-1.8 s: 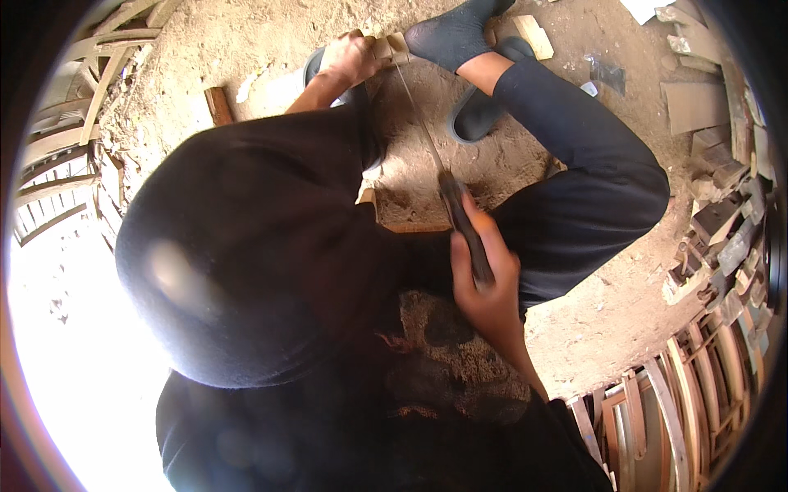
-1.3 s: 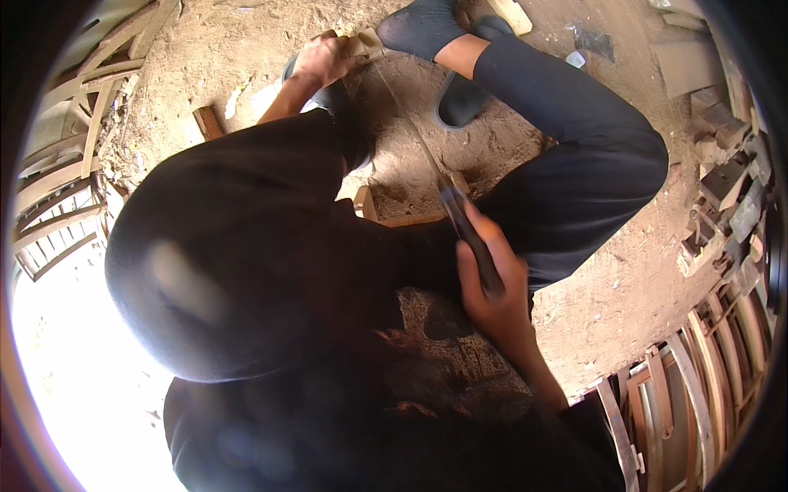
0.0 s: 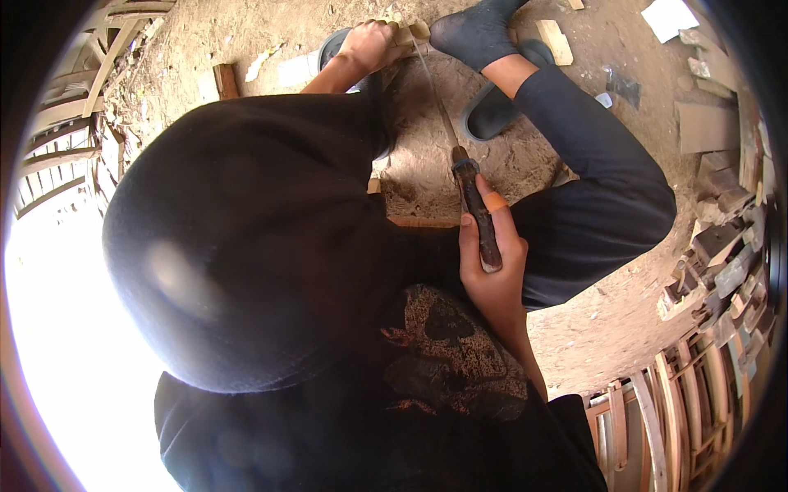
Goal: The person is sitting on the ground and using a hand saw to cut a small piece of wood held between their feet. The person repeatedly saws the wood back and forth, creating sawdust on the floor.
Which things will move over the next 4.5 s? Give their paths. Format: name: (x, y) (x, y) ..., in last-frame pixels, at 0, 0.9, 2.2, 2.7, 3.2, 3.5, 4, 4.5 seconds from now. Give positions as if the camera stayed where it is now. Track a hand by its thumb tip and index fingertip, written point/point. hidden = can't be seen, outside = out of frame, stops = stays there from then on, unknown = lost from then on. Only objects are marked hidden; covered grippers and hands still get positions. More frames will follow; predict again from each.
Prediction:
hand saw with dark handle: (459, 155) (482, 225) (481, 210) (463, 156) (473, 186) (461, 164) (482, 200) (477, 198)
right hand: (467, 224)/(481, 183) (486, 269)/(498, 231) (486, 258)/(500, 220) (476, 242)/(483, 201) (481, 249)/(494, 206) (469, 234)/(484, 193) (496, 272)/(506, 231) (488, 260)/(500, 219)

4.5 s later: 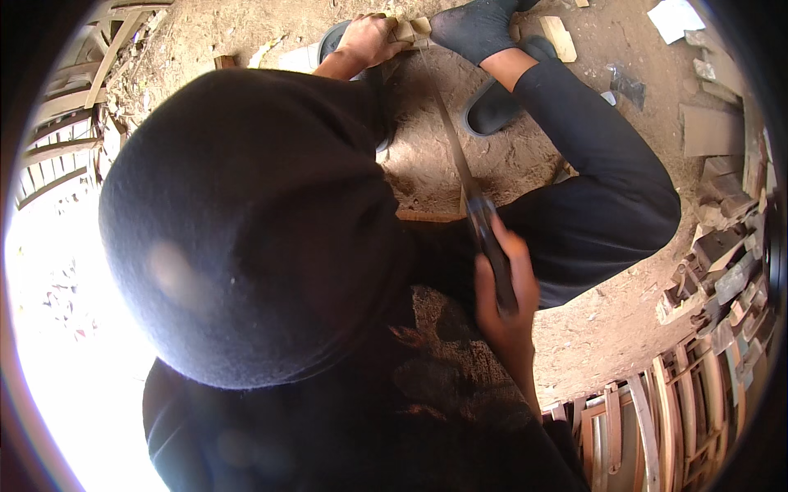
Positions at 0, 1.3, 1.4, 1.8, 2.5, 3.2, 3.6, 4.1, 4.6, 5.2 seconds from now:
hand saw with dark handle: (473, 191) (495, 208) (478, 165) (474, 150) (485, 148) (470, 178) (464, 165) (476, 209) (453, 156) (458, 145)
right hand: (483, 254)/(495, 213) (499, 265)/(517, 225) (487, 236)/(501, 196) (489, 220)/(501, 183) (498, 207)/(503, 178) (488, 249)/(499, 206) (479, 235)/(492, 192) (477, 261)/(494, 219) (467, 233)/(479, 193) (464, 215)/(475, 176)

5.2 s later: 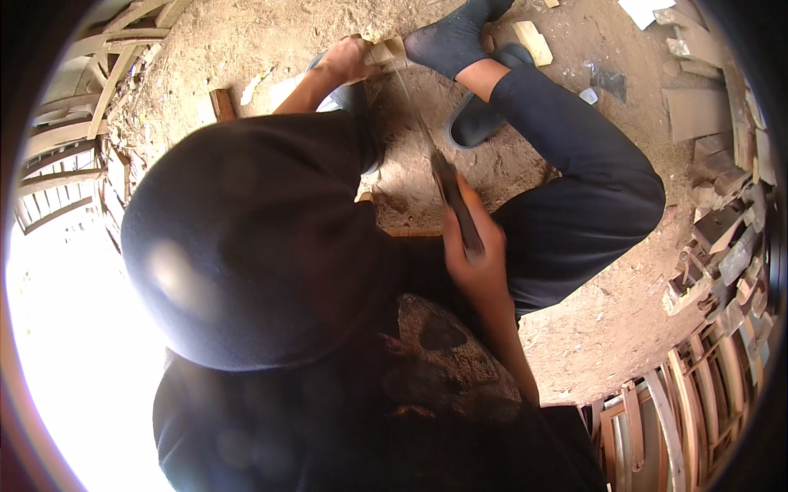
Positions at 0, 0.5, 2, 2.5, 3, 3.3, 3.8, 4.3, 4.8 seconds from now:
hand saw with dark handle: (438, 160) (440, 190) (440, 148) (400, 75) (418, 123) (408, 88) (416, 119) (396, 63) (412, 112)
small light wooden piece: (384, 50) (383, 53) (387, 54) (392, 57) (392, 62) (393, 61) (392, 62) (386, 62) (394, 64)
right hand: (449, 226)/(458, 188) (450, 248)/(460, 209) (445, 182)/(449, 149) (418, 131)/(422, 103) (422, 155)/(430, 124) (420, 136)/(425, 105) (417, 156)/(428, 123) (414, 125)/(417, 103) (419, 154)/(426, 126)

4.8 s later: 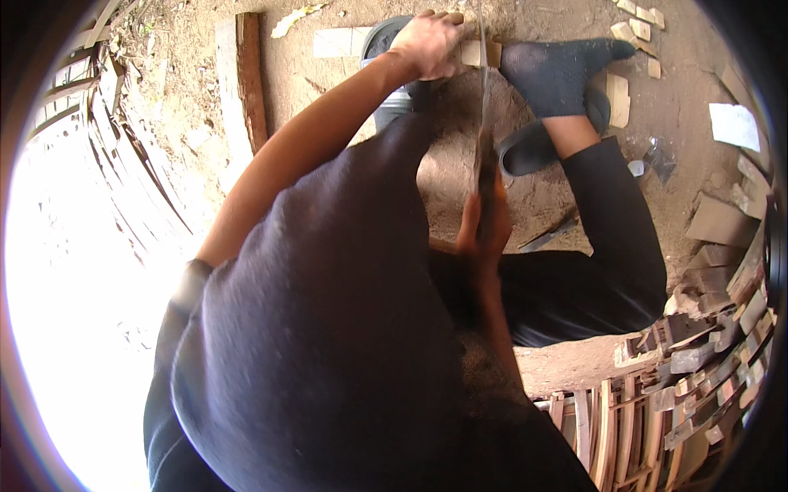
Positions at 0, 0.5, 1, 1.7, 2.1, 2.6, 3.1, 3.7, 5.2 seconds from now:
hand saw with dark handle: (485, 135) (487, 138) (483, 79) (489, 61) (490, 61) (490, 142) (489, 85) (493, 142) (489, 137)
small light wooden piece: (473, 53) (453, 27) (472, 48) (476, 46) (479, 46) (474, 49) stops
left hand: (456, 65)/(468, 30) (439, 28)/(427, 24) (451, 27)/(441, 29) (460, 33)/(451, 39) (461, 30)/(454, 34) (460, 30)/(447, 32) stops
right hand: (476, 186)/(493, 156) (477, 179)/(496, 149) (471, 146)/(491, 117) (487, 136)/(490, 108) (487, 129)/(492, 106) (478, 166)/(500, 134) (485, 146)/(494, 117) (488, 183)/(503, 152) (480, 178)/(497, 149)

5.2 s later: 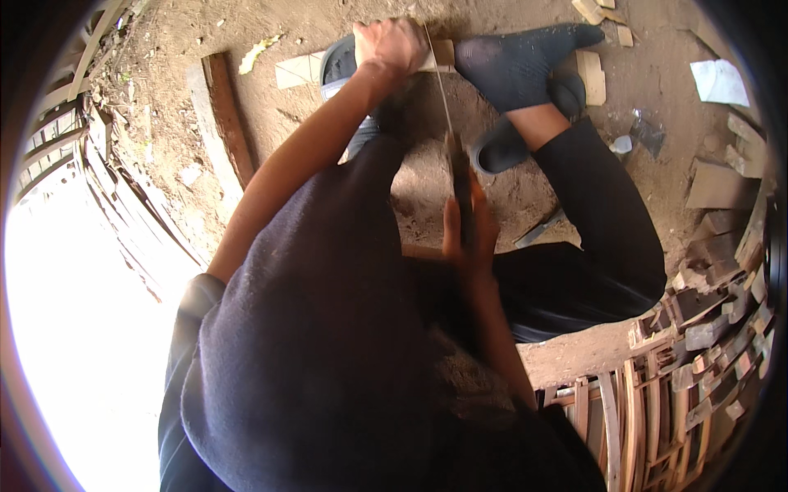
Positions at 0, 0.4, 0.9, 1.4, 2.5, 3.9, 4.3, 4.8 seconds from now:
hand saw with dark handle: (453, 141) (449, 118) (446, 76) (456, 152) (465, 140) (466, 259) (477, 276) (467, 224)
left hand: (413, 36)/(402, 40) (417, 35)/(406, 38) (414, 35)/(405, 41) (416, 51)/(405, 35) (424, 70)/(414, 40) (421, 61)/(411, 32) stops
right hand: (449, 184)/(464, 152) (449, 162)/(460, 135) (450, 142)/(455, 119) (451, 192)/(465, 159) (462, 196)/(478, 168) (457, 323)/(479, 293) (471, 327)/(492, 297) (463, 288)/(478, 251)

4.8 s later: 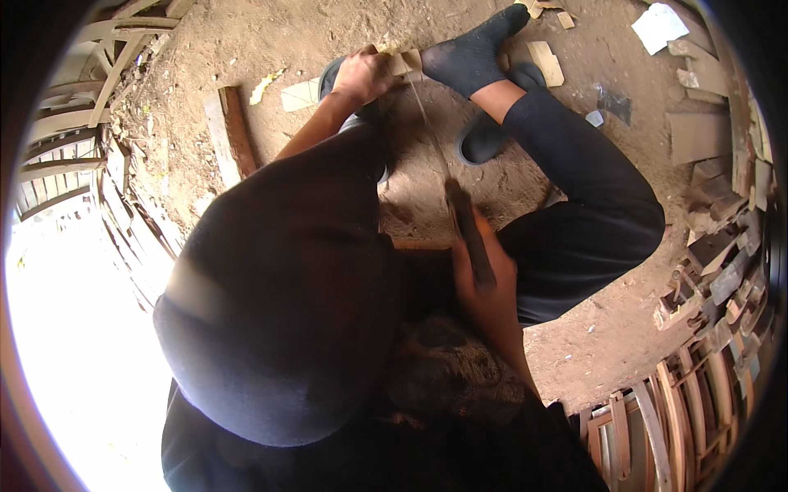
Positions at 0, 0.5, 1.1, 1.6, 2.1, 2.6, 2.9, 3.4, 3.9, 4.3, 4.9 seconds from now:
hand saw with dark handle: (452, 187) (462, 212) (465, 227) (449, 182) (466, 234) (469, 175) (505, 155) (474, 164) (475, 161) (469, 171) (462, 164)
right hand: (460, 249)/(468, 213) (466, 268)/(479, 231) (468, 279)/(479, 245) (457, 254)/(468, 218) (467, 285)/(482, 250) (482, 229)/(487, 203) (515, 221)/(526, 190) (485, 223)/(497, 193) (487, 215)/(495, 185) (481, 227)/(489, 199) (476, 217)/(483, 188)

